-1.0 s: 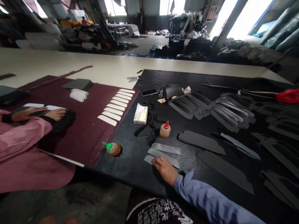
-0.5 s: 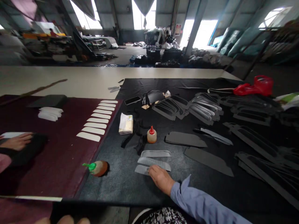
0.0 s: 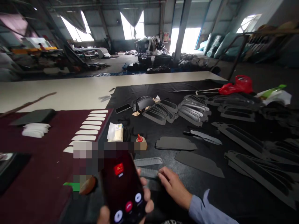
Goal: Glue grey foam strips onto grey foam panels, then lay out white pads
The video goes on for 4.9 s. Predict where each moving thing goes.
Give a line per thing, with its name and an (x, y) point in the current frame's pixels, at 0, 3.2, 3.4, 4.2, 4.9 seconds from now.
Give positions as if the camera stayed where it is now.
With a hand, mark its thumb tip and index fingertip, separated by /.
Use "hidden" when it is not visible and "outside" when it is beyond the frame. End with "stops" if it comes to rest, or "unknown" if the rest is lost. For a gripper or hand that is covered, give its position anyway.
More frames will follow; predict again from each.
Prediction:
black smartphone with lit screen: (122, 187) (139, 124) stops
grey foam strip: hidden (194, 130) (189, 143) (151, 198) outside
right hand: (159, 174)/(159, 180) (199, 133)/(198, 135) (196, 146)/(197, 147) (166, 203)/(163, 208) (134, 216)/(131, 208)

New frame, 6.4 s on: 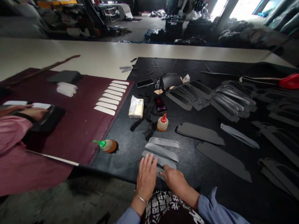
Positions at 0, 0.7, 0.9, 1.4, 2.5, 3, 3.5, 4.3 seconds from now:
grey foam strip: (158, 172) (158, 171) (158, 170) (159, 169) hidden hidden (167, 161) (167, 161)
grey foam strip: hidden hidden hidden hidden (239, 133) (239, 130) (191, 147) (162, 135)
left hand: (153, 169)/(156, 159) (156, 170)/(158, 157) (158, 167)/(160, 154) (161, 164)/(162, 151) unknown
right hand: (163, 173)/(164, 172) (166, 170)/(162, 158) (166, 169)/(162, 158) (168, 165)/(164, 153) (239, 136)/(236, 132) (252, 137)/(246, 136) (215, 153)/(203, 149) (173, 140)/(166, 136)

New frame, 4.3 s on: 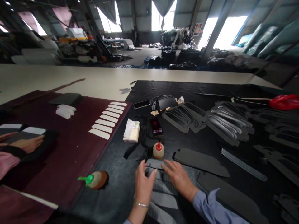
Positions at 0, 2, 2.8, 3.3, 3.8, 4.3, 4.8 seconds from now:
grey foam strip: (243, 164) (243, 164) (243, 164) (243, 164) (234, 161) (236, 161) (214, 161)
right hand: (170, 171)/(162, 166) (164, 133)/(158, 132) (173, 134)/(165, 132) (190, 174)/(182, 170) (241, 166)/(240, 162) (243, 167)/(245, 163) (222, 171)/(221, 165)

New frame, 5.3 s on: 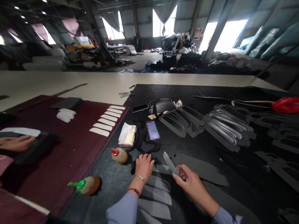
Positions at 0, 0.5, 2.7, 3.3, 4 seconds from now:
grey foam strip: (171, 164) (164, 152) (157, 155) stops
grey foam strip: hidden hidden (230, 162) (207, 194) outside
left hand: (152, 161)/(151, 156) (143, 154)/(143, 150) (144, 151)/(141, 149) (138, 187)/(137, 180) outside
right hand: (174, 174)/(176, 173) (162, 151)/(164, 151) (237, 171)/(236, 168) (218, 200)/(209, 193) outside

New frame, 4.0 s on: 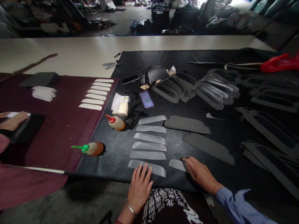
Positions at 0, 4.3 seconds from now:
grey foam strip: (183, 166) (197, 177)
left hand: (148, 179)/(151, 168) (149, 196)/(144, 192)
right hand: (187, 165)/(182, 161) (211, 152)/(203, 147)

